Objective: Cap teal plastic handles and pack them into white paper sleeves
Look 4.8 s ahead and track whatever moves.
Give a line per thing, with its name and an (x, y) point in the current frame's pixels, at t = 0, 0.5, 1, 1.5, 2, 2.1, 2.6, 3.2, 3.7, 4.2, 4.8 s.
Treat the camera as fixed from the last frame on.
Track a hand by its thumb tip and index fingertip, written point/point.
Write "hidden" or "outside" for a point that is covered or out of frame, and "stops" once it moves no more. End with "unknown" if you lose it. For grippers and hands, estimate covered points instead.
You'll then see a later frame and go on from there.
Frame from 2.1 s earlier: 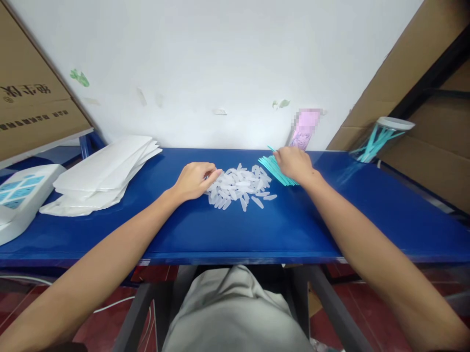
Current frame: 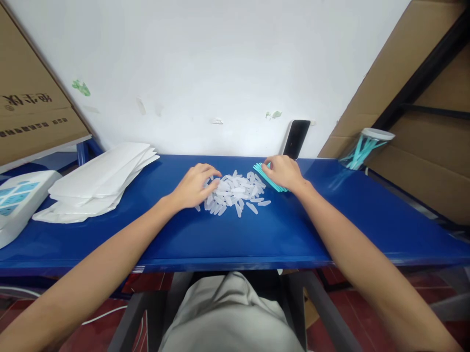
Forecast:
pile of translucent plastic caps: (232, 193) (221, 191) (213, 188) (211, 184) (210, 184) (208, 183) (210, 189) stops
bunch of teal plastic handles: hidden hidden hidden (265, 174) (256, 177) (256, 177) (259, 178) (258, 178) (244, 178) (252, 200) (252, 207)
left hand: (220, 182)/(222, 180) (271, 197)/(268, 184) (248, 185)/(249, 178) (269, 199)/(269, 188) (246, 204)/(244, 188) (243, 197)/(242, 186) (229, 174)/(229, 184) (230, 177)/(227, 190) (228, 171)/(221, 176) (233, 177)/(232, 181) (229, 189)/(236, 189)
right hand: (265, 165)/(264, 168) (270, 158)/(270, 162) (267, 168)/(266, 165) (266, 177)/(265, 174) (259, 181)/(259, 183) (258, 181)/(259, 184) (259, 185)/(261, 184) (259, 184)/(260, 181) (244, 181)/(240, 180) (257, 207)/(257, 206) (256, 207)/(249, 203)

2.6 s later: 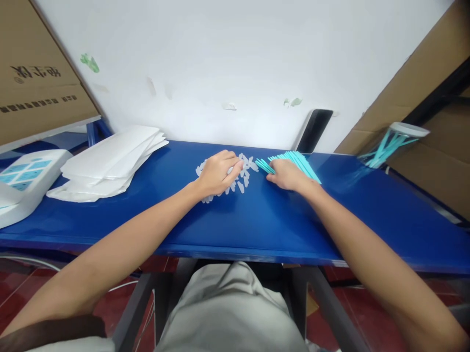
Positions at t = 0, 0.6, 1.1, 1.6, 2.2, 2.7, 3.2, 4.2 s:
bunch of teal plastic handles: (269, 170) (269, 169) (256, 168) (263, 191) (262, 199) (265, 198) (270, 200) (265, 200)
left hand: (241, 162)/(240, 173) (242, 166)/(237, 179) (241, 159)/(232, 164) (245, 166)/(243, 171) (238, 179)/(246, 179) (253, 185)/(255, 184) (255, 198)/(262, 197) (239, 166)/(226, 178)
right hand: (269, 176)/(272, 176) (269, 176)/(270, 173) (255, 171)/(251, 170) (268, 199)/(268, 198) (267, 199)/(259, 194) (266, 187)/(260, 188) (266, 186)/(265, 190) (261, 200)/(270, 199)

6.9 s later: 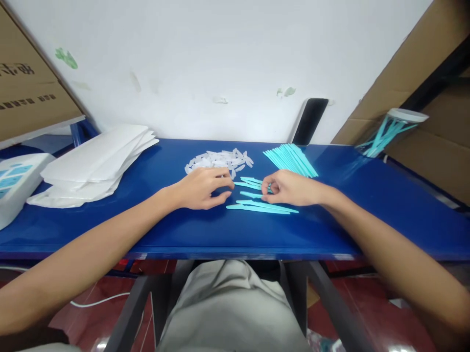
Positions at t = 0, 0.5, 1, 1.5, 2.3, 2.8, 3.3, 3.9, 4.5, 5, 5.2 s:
bunch of teal plastic handles: (260, 198) (260, 198) (261, 198) (263, 200) (268, 203) (260, 200) (263, 200) stops
left hand: (229, 192)/(231, 192) (229, 193)/(231, 185) (232, 197)/(234, 190) (234, 201)/(236, 190) (242, 207)/(252, 191) (240, 198)/(248, 186) (240, 204)/(248, 201) (241, 204)/(249, 201) (241, 204)/(251, 200) (241, 203)/(252, 189) (241, 200)/(247, 183)
right hand: (263, 201)/(268, 201) (261, 196)/(262, 192) (266, 197)/(267, 200) (268, 202)/(267, 203) (259, 210)/(258, 202) (254, 200)/(251, 199) (261, 188)/(256, 187) (260, 192)/(259, 195) (262, 186)/(259, 190) (263, 180)/(257, 180) (263, 183)/(258, 186)

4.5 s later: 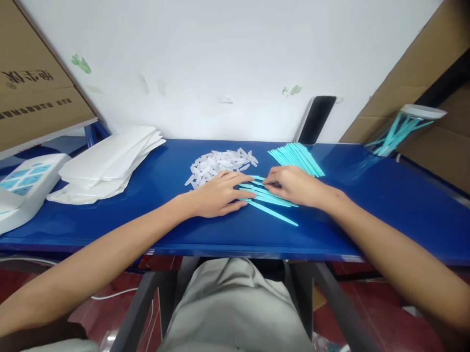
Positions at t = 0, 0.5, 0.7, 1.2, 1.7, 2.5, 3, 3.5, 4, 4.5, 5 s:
small bunch of teal plastic handles: hidden hidden hidden hidden hidden (281, 161) (275, 163) (266, 171) (269, 173) (275, 176) (269, 173)
left hand: (246, 203)/(255, 199) (245, 202)/(256, 188) (245, 199)/(252, 182) (245, 207)/(256, 201) (246, 206)/(257, 198) (246, 202)/(255, 193) (244, 201)/(253, 192) (243, 199)/(251, 193) (245, 196)/(253, 184) (249, 170)/(255, 171) (250, 176)/(254, 172)
right hand: (267, 186)/(263, 190) (267, 179)/(261, 179) (268, 183)/(262, 185) (265, 183)/(259, 184) (259, 187)/(256, 184) (281, 169)/(284, 170) (277, 172)/(275, 174) (273, 178)/(265, 174) (278, 176)/(271, 177) (284, 166)/(280, 164) (279, 171)/(274, 169)

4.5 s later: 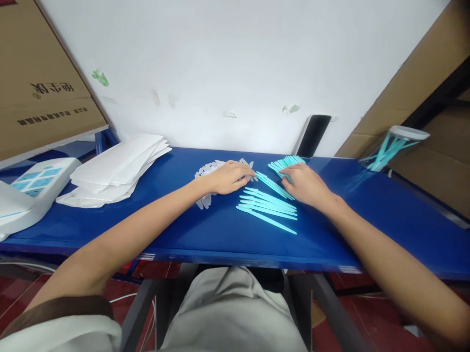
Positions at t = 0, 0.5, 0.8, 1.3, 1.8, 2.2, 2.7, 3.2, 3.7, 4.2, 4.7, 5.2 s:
small bunch of teal plastic handles: (275, 186) (269, 183) (268, 181) (268, 180) (267, 180) (268, 181) (265, 187) stops
left hand: (250, 179)/(255, 180) (251, 185)/(255, 182) (248, 187)/(251, 180) (246, 185)/(245, 177) (243, 184)/(242, 179) (240, 182)/(240, 178) (242, 177)/(243, 173) (241, 186)/(248, 182) (232, 186)/(235, 185) (237, 195)/(235, 190) (238, 177)/(237, 179) (240, 176)/(239, 177)
right hand: (283, 177)/(279, 175) (278, 181)/(274, 179) (272, 185)/(267, 183) (270, 185)/(267, 184) (271, 187)/(262, 180) (276, 192)/(262, 184) (275, 193)/(259, 188) (263, 195)/(256, 187) (256, 218)/(263, 218) (262, 210)/(263, 215) (264, 182)/(262, 186) (268, 178)/(264, 180)

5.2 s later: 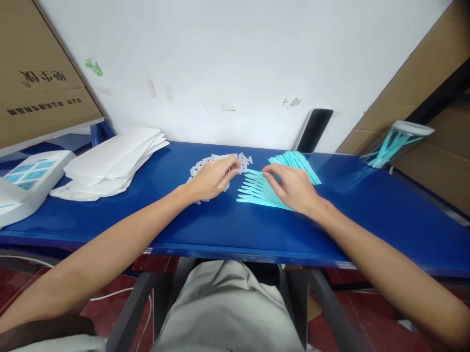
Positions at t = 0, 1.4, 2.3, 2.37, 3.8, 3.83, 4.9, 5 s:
teal plastic handle: (264, 175) (267, 176) (269, 182) (269, 184) (268, 219) stops
translucent plastic cap: (239, 168) (245, 172) (252, 178) (253, 180) (242, 217) stops
translucent plastic cap: hidden hidden hidden hidden (237, 173) (237, 173) (246, 175) (247, 175)
left hand: (238, 171)/(237, 172) (246, 172)/(236, 182) (251, 176)/(244, 187) (251, 182)/(243, 189) (229, 173)/(232, 173) (229, 174)/(233, 173) (243, 174)/(248, 177) (243, 174)/(248, 177)
right hand: (267, 173)/(263, 175) (267, 175)/(264, 179) (261, 181)/(261, 188) (260, 186)/(261, 192) (265, 186)/(266, 188) (265, 184)/(266, 186) (266, 179)/(265, 179) (267, 178)/(266, 178)

